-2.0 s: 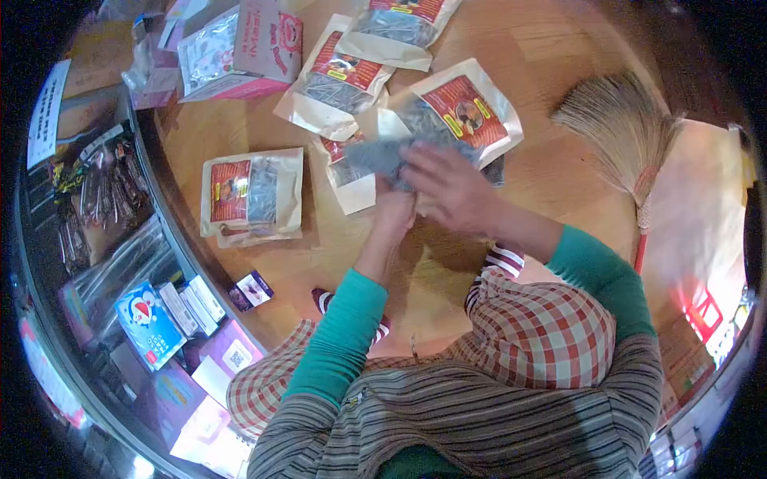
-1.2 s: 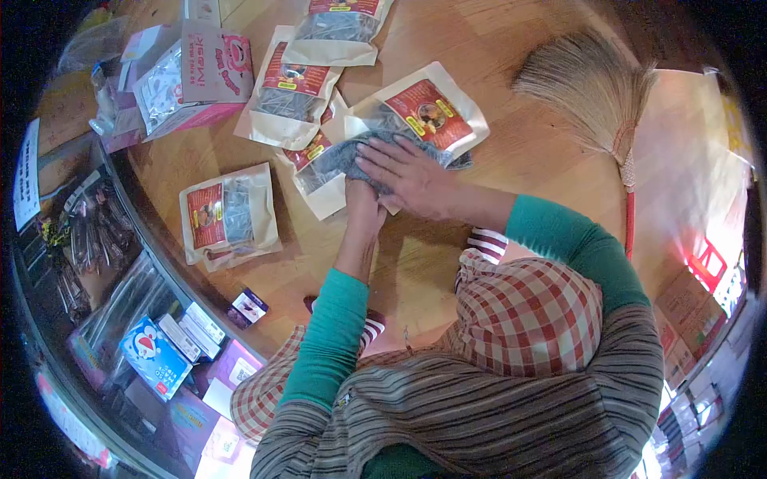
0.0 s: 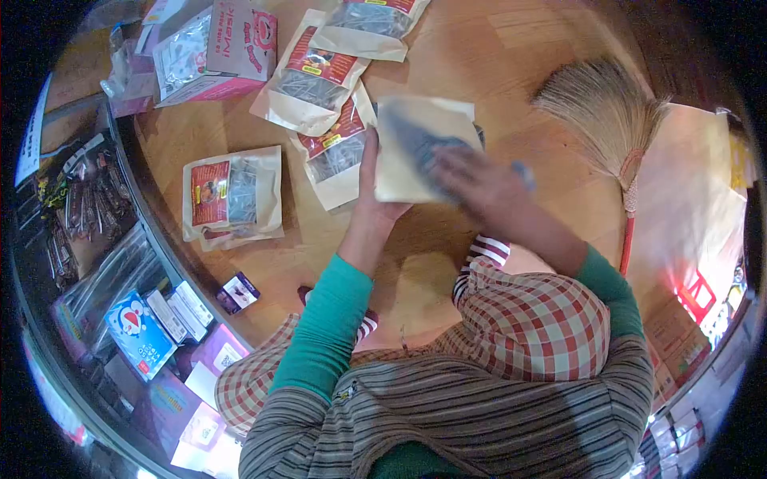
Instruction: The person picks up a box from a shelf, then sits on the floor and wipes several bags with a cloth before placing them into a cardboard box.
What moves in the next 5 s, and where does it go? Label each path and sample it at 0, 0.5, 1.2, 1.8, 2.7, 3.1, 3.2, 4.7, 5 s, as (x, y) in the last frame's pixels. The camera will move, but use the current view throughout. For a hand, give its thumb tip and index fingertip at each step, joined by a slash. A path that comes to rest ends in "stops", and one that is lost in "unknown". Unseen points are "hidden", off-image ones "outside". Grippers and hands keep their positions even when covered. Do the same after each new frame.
gray wiping cloth: (429, 150) (426, 89) (405, 107) (471, 125) (467, 136) (479, 140) (483, 142) (396, 136) (415, 123)
kraft pouch with red label: (422, 146) (431, 162) (392, 119) (193, 230) (221, 186) (215, 158) (217, 157) (234, 144) (234, 144)
kraft pouch with red label: (312, 77) (312, 77) (312, 77) (312, 77) (312, 77) (312, 77) (312, 77) (452, 115) (453, 113)
left hand: (367, 135)/(414, 124) (406, 169)/(415, 159) (385, 153)/(390, 130) (136, 191)/(133, 153) (218, 233)/(215, 198) (228, 193)/(224, 162) (246, 176)/(239, 146) (388, 139)/(395, 132) (396, 147)/(409, 144)
right hand: (459, 198)/(438, 165) (450, 118)/(444, 98) (443, 156)/(429, 137) (506, 120)/(492, 124) (494, 133)/(485, 131) (506, 137)/(495, 138) (507, 138)/(497, 139) (409, 200)/(401, 155) (444, 157)/(434, 126)

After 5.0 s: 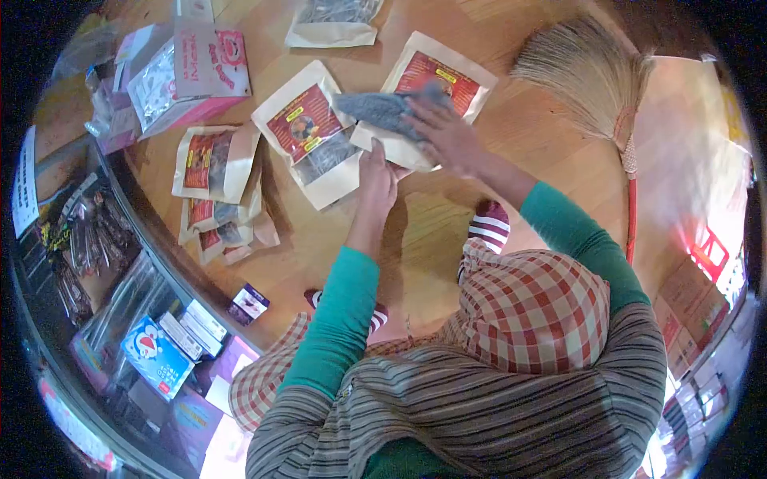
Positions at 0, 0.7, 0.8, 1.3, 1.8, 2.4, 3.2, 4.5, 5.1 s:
gray wiping cloth: (389, 111) (379, 121) (381, 151) (437, 31) (396, 84) (391, 129) (476, 107) (441, 50) (472, 41)
kraft pouch with red label: (429, 96) (427, 96) (419, 103) (420, 110) (426, 116) (401, 67) (353, 74) (407, 122) (445, 140)
left hand: (374, 139)/(388, 134) (349, 138)/(385, 125) (344, 138)/(379, 123) (382, 132)/(388, 124) (384, 133)/(390, 125) (354, 133)/(372, 120) (295, 140)/(308, 120) (367, 130)/(394, 118) (409, 138)/(432, 140)
right hand: (424, 141)/(409, 111) (395, 164)/(382, 150) (405, 190)/(392, 180) (430, 58)/(430, 51) (425, 46)/(422, 52) (429, 141)/(417, 122) (481, 78)/(488, 70) (443, 73)/(432, 54) (485, 45)/(479, 30)

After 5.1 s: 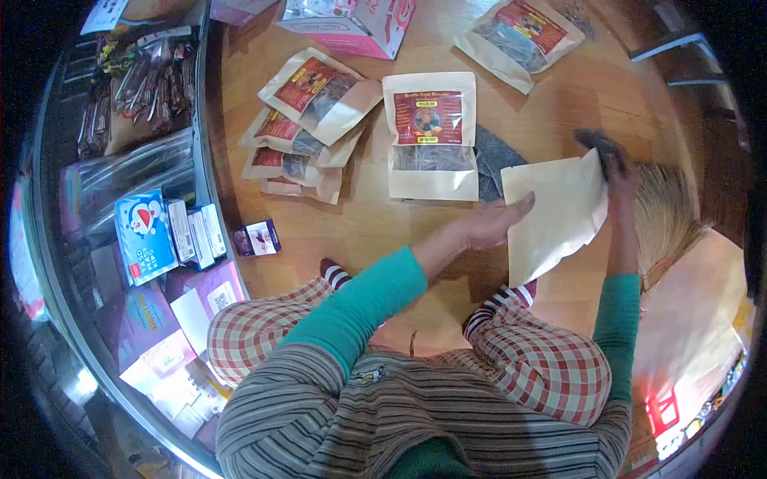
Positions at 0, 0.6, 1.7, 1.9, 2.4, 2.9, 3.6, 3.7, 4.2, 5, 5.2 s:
gray wiping cloth: (599, 146) (542, 205) (550, 204) (558, 207) (546, 117) (531, 230) (542, 136) (544, 151) (525, 208) (604, 163) (594, 179)
kraft pouch with red label: (554, 213) (430, 71) (308, 110) stops
kraft pouch with red label: (431, 135) (431, 135) (431, 135) (433, 136) (506, 154) (508, 144) (514, 191) (512, 188) (506, 161) (498, 114) (533, 142)
left hand: (534, 195)/(538, 205) (379, 92)/(360, 76) (410, 120)/(398, 110) (397, 129)/(387, 125) (486, 136)/(491, 140) (478, 116)/(484, 120) (485, 163)/(493, 160) (482, 162)/(491, 160) (471, 140)/(479, 136) (433, 105)/(439, 89) (469, 124)/(477, 108)
right hand: (607, 156)/(608, 141) (563, 221)/(552, 203) (567, 216)/(562, 197) (574, 220)/(569, 199) (555, 144)/(558, 114) (552, 230)/(555, 215) (529, 172)/(536, 147) (532, 182)/(539, 161) (539, 239)/(534, 226) (618, 183)/(610, 161) (586, 168)/(569, 155)

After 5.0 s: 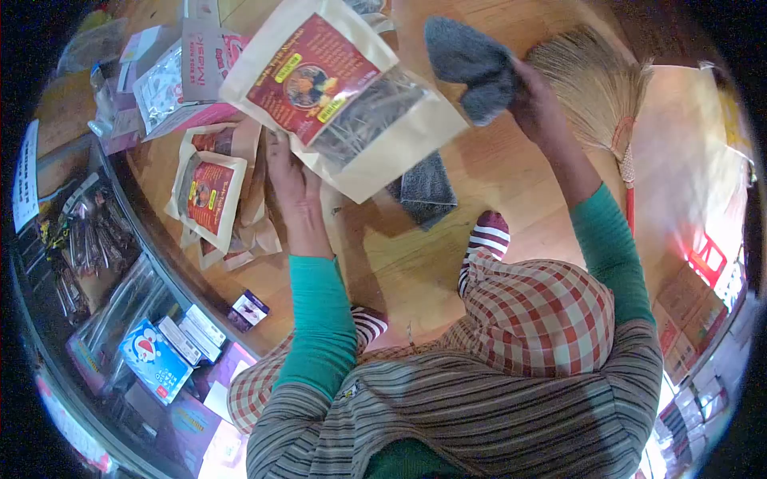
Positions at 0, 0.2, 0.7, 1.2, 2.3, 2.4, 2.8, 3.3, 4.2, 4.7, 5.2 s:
gray wiping cloth: (473, 68) (466, 91) (432, 116) (404, 137) (453, 111) (450, 110) (457, 113) (456, 119) (472, 113) (385, 78) (422, 46)
kraft pouch with red label: (342, 96) (379, 101) (397, 106) (405, 135) (177, 163) (107, 239) (185, 178) (192, 176) (170, 156) stops
kraft pouch with red label: (374, 12) (374, 12) (374, 12) (374, 12) (374, 12) (374, 12) (374, 12) (374, 12) outside (441, 29) (416, 85)
left hand: (280, 131)/(280, 113) (318, 125)/(321, 105) (340, 125)/(345, 107) (361, 127)/(389, 118) (134, 249)/(125, 237) (99, 286)/(90, 278) (197, 194)/(172, 169) (198, 210)/(196, 189) (318, 20)/(320, 17) (407, 120)/(402, 107) (400, 138)/(397, 125)
right hand: (500, 77)/(481, 61) (446, 88)/(428, 86) (455, 97)/(442, 109) (427, 186)/(418, 159) (485, 126)/(477, 112) (485, 124)/(478, 111) (492, 124)/(486, 114) (486, 128)/(481, 121) (503, 126)/(498, 119) (418, 135)/(400, 98) (446, 113)/(443, 88)

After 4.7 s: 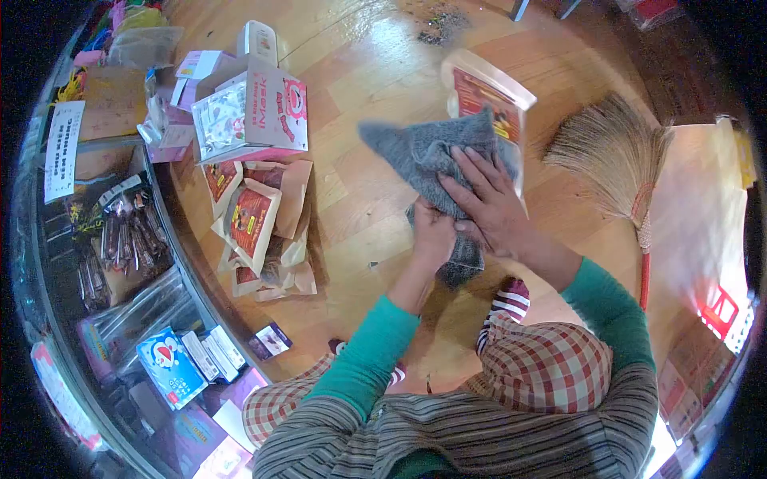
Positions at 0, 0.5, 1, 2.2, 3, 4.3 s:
gray wiping cloth: (437, 156) (471, 126) (548, 112) (469, 149) (513, 183) (342, 267)
kraft pouch with red label: (221, 182) (221, 182) (221, 182) (221, 182) (221, 182) (233, 158)
kraft pouch with red label: (489, 114) (467, 173) (476, 157) (452, 211) (393, 203) (342, 190)
left hand: (452, 196)/(449, 183) (446, 213)/(444, 201) (412, 211)/(409, 189) (471, 217)/(468, 193) (420, 210)/(430, 189) (210, 190)/(208, 192)
right hand: (462, 213)/(451, 180) (487, 193)/(486, 170) (567, 125)/(557, 116) (496, 170)/(492, 150) (538, 166)/(528, 159) (318, 248)/(363, 180)

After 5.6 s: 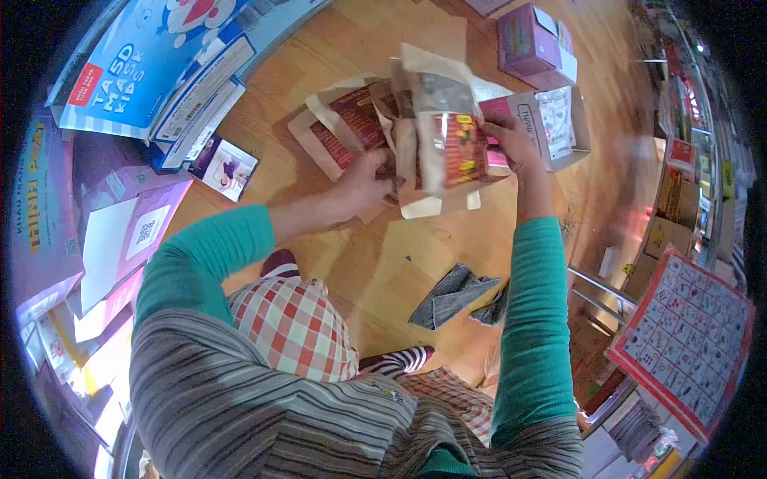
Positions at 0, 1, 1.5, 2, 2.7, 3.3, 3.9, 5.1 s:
kraft pouch with red label: (437, 138) (436, 147) (428, 145) (425, 174) (441, 243) (526, 340) hidden hidden
kraft pouch with red label: (491, 138) (480, 133) (469, 133) (470, 175) (478, 285) (573, 380) hidden hidden
kraft pouch with red label: (348, 123) (355, 116) (356, 93) (354, 107) (352, 180) (451, 337) hidden hidden
left hand: (403, 179)/(401, 168) (352, 128)/(327, 113) (349, 108)/(358, 110) (341, 164)/(356, 150) (341, 279)/(347, 256) (497, 463)/(493, 406) unknown
right hand: (481, 119)/(477, 121) (490, 120)/(474, 122) (481, 125)/(463, 124) (470, 172)/(454, 167) (472, 255)/(463, 249) (554, 340)/(546, 329) unknown

